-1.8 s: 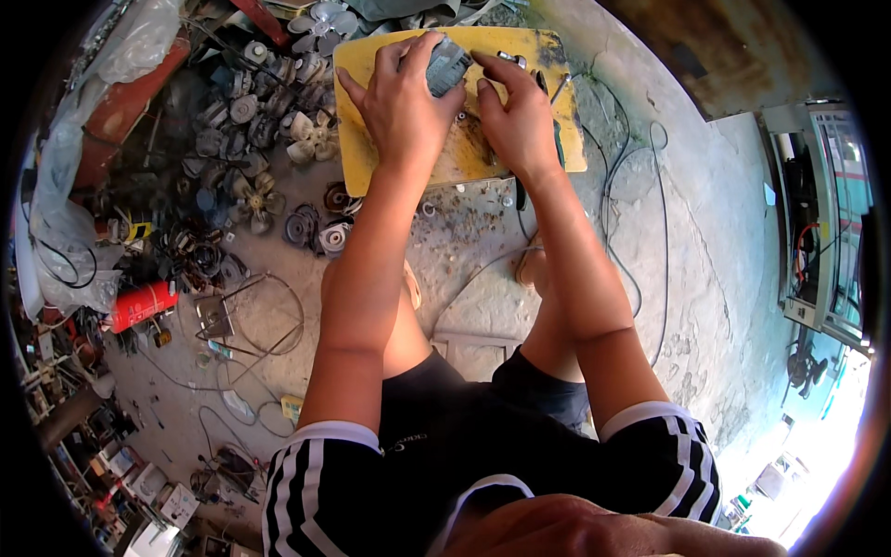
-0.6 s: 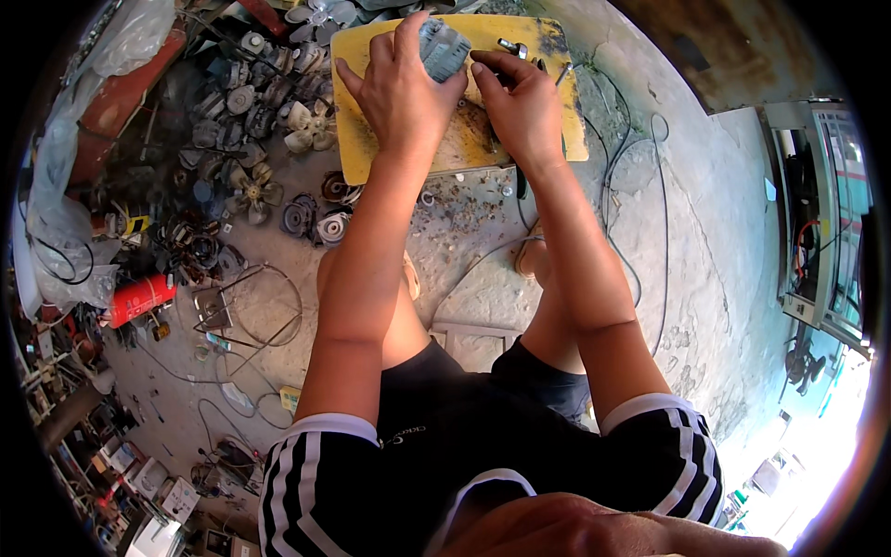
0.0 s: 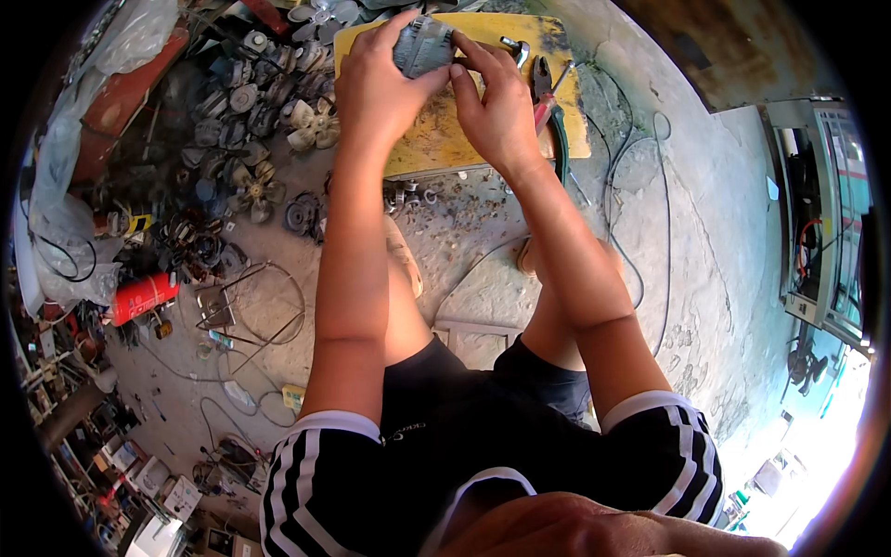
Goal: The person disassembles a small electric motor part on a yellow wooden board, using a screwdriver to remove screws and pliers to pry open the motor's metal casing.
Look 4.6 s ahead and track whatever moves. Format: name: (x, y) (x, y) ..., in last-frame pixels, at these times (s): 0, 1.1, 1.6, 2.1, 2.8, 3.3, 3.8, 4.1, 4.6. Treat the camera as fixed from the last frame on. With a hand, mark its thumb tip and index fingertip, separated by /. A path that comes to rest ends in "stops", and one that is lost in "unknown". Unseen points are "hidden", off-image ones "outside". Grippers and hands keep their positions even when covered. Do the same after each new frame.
grey metal motor housing: (423, 46) (440, 46) (440, 46) (405, 54) (393, 52) (402, 56) (379, 58) (390, 55) (402, 44)
black-handled screwdriver: (575, 184) (575, 184) (575, 184) (575, 184) (575, 184) (575, 184) (598, 168) (613, 157) (639, 139)
small white plastic shaft cap: hidden hidden hidden (441, 59) (424, 53) (432, 64) (403, 67) (423, 68) (437, 48)
left hand: (440, 62)/(410, 15) (404, 106)/(390, 109) (434, 58)/(386, 32) (435, 73)/(388, 28) (415, 64)/(372, 25) (420, 77)/(389, 30) (393, 78)/(354, 34) (407, 80)/(372, 30) (415, 71)/(376, 24)
right hand: (461, 72)/(460, 36) (472, 51)/(483, 34) (508, 25)/(475, 30) (559, 10)/(538, 1) (634, 56)/(638, 63) (563, 163)/(560, 159) (549, 159)/(555, 163) (546, 158)/(535, 164) (627, 116)/(625, 114)

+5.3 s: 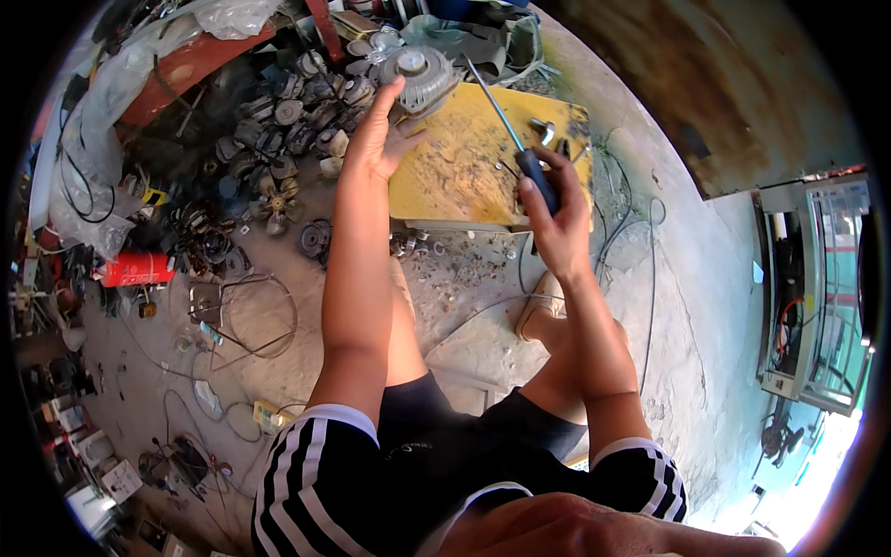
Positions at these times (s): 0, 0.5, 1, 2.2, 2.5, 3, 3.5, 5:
grey metal motor housing: (419, 81) (437, 90) (422, 96) (430, 101) (433, 98) (446, 106) (433, 102) (455, 118)
black-handled screwdriver: (523, 156) (527, 149) (520, 157) (508, 177) (520, 168) (529, 169) (511, 171) (590, 151)
small white plastic shaft cap: (411, 61) (434, 65) (432, 70) (443, 78) (443, 73) (463, 84) (454, 77) hidden
left hand: (403, 80)/(404, 81) (386, 73)/(443, 70) (401, 73)/(416, 77) (426, 80)/(426, 83) (428, 78)/(425, 81) (448, 87)/(433, 82) (437, 86)/(420, 84) (454, 95)/(452, 96)
right hand: (526, 182)/(535, 161) (529, 182)/(537, 148) (528, 188)/(525, 150) (502, 198)/(504, 166) (517, 190)/(512, 159) (524, 189)/(516, 161) (509, 192)/(508, 159) (582, 160)/(589, 144)

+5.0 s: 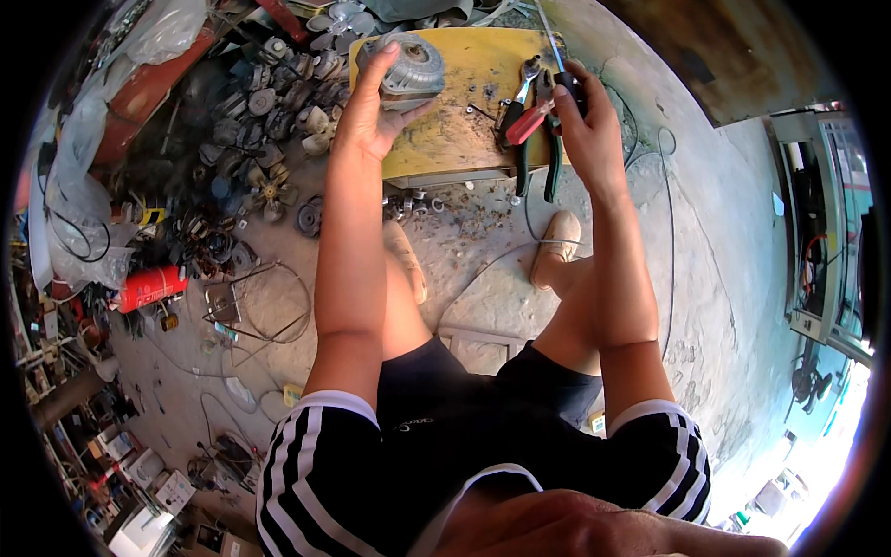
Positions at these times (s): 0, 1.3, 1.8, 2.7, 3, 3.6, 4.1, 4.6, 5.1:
grey metal motor housing: (406, 71) (419, 73) (423, 73) (463, 66) (467, 77) (492, 79) (492, 79) (492, 83) (500, 86)
black-handled screwdriver: (564, 78) (556, 128) (556, 128) (556, 128) (556, 128) hidden hidden hidden hidden
red-handled screwdriver: (532, 120) (529, 114) (530, 113) (510, 118) hidden hidden hidden hidden hidden
left hand: (395, 48)/(403, 49) (406, 46)/(416, 49) (411, 47)/(421, 51) (438, 47)/(445, 36) (461, 81)/(464, 57) (491, 96)/(485, 48) (495, 98)/(485, 45) (493, 104)/(489, 48) (500, 116)/(493, 49)
right hand: (560, 90)/(567, 72) (546, 120)/(579, 96) (558, 105)/(586, 99) (473, 83)/(496, 54) (475, 103)/(488, 56) (486, 113)/(501, 51) (483, 113)/(504, 56) (485, 118)/(510, 58) (496, 125)/(518, 60)

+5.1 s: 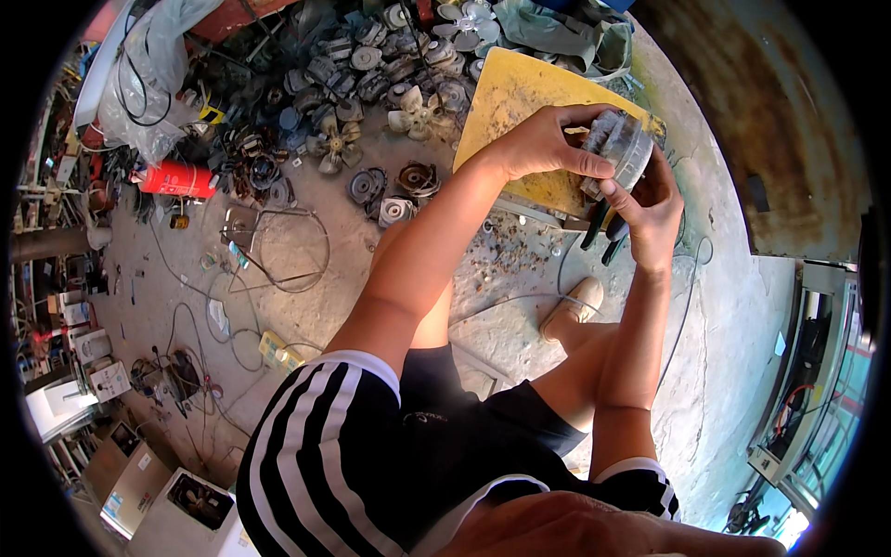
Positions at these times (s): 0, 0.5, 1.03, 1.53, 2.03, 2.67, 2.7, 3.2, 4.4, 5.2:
grey metal motor housing: (615, 150) (621, 151) (618, 151) (618, 153) (616, 151) (614, 142) (614, 142) (602, 140) (469, 35) (461, 27)
grey motor end cover with silver rotor: hidden hidden hidden hidden hidden (642, 159) (642, 159) (639, 161) (619, 133) (542, 89)
motor stator with copper windings: hidden hidden hidden hidden hidden hidden hidden hidden (484, 22) (463, 22)
left hand: (611, 177)/(619, 116) (615, 178)/(621, 116) (611, 176)/(619, 117) (611, 178)/(619, 118) (613, 173)/(616, 113) (616, 167)/(619, 110) (615, 167)/(618, 110) (605, 161)/(609, 105) (409, 26)/(463, 4) (376, 25)/outside
right hand: (601, 181)/(635, 135) (604, 182)/(640, 135) (597, 182)/(637, 141) (601, 187)/(639, 140) (598, 180)/(640, 138) (605, 179)/(644, 134) (605, 179)/(643, 134) (602, 185)/(641, 134) (614, 133)/(637, 107) (530, 110)/(583, 71)

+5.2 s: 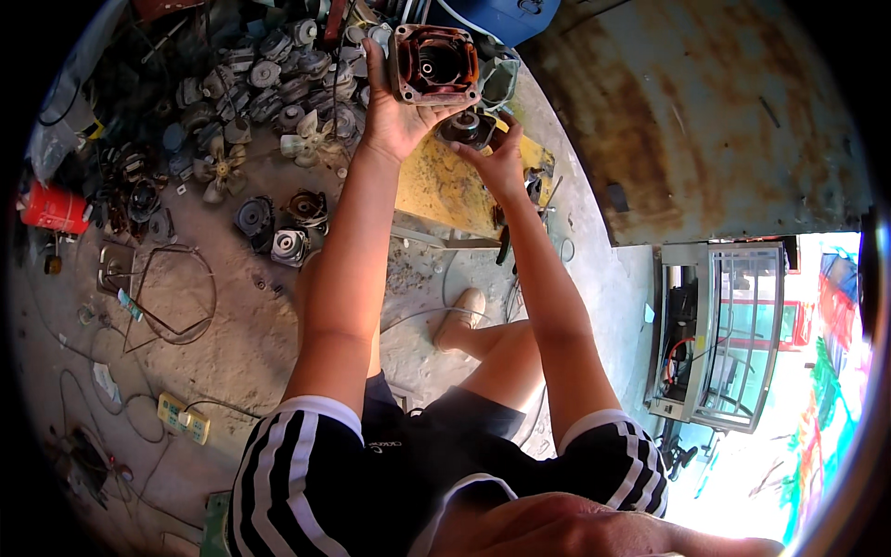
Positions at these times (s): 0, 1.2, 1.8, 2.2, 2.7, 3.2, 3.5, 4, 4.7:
grey metal motor housing: (433, 67) (488, 136) (539, 177) (524, 177) (519, 187) (505, 195) (507, 186) (506, 185) (513, 172)
grey motor end cover with silver rotor: (469, 128) hidden (481, 144) stops
motor stator with copper windings: (436, 63) (505, 140) (554, 189) (537, 189) (532, 194) (532, 213) (542, 207) (555, 215) (540, 194)
left hand: (360, 45)/(444, 38) (476, 91)/(495, 113) (544, 156)/(523, 148) (534, 202)/(527, 161) (518, 227)/(516, 169) (507, 231)/(513, 173) (509, 219)/(512, 163) (501, 201)/(512, 158) (527, 208)/(519, 149)
right hand: (451, 145)/(498, 112) (496, 194)/(561, 141) (541, 194)/(542, 166) (527, 205)/(532, 173) (528, 216)/(526, 184) (533, 229)/(529, 188) (546, 221)/(535, 188) (586, 223)/(545, 205) (522, 219)/(555, 167)

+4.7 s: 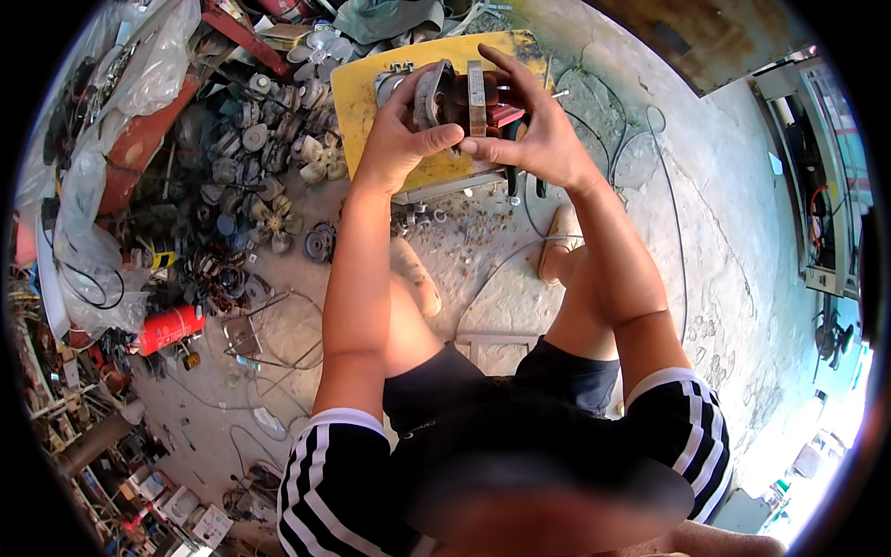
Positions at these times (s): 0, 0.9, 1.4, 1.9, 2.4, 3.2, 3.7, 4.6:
grey metal motor housing: (433, 100) (283, 107) (157, 194) (165, 183) (230, 124) (385, 83) (322, 92) (344, 79)
motor stator with copper windings: (477, 102) (479, 149) hidden hidden hidden hidden hidden hidden
black-handled screwdriver: hidden hidden (536, 133) (536, 133) (536, 133) (536, 133) (534, 137) (571, 105)
left hand: (461, 132)/(438, 66) (224, 111)/(250, 76) (139, 210)/(159, 160) (144, 202)/(170, 159) (179, 158)/(213, 91) (302, 73)/(384, 40) (253, 105)/(321, 48) (278, 86)/(345, 42)
right hand: (466, 147)/(483, 56) (523, 116)/(447, 122) (346, 209)/(351, 220) (228, 243)/(243, 245) (398, 231)/(389, 218) (580, 49)/(587, 34) (524, 116)/(552, 121) (576, 83)/(566, 88)

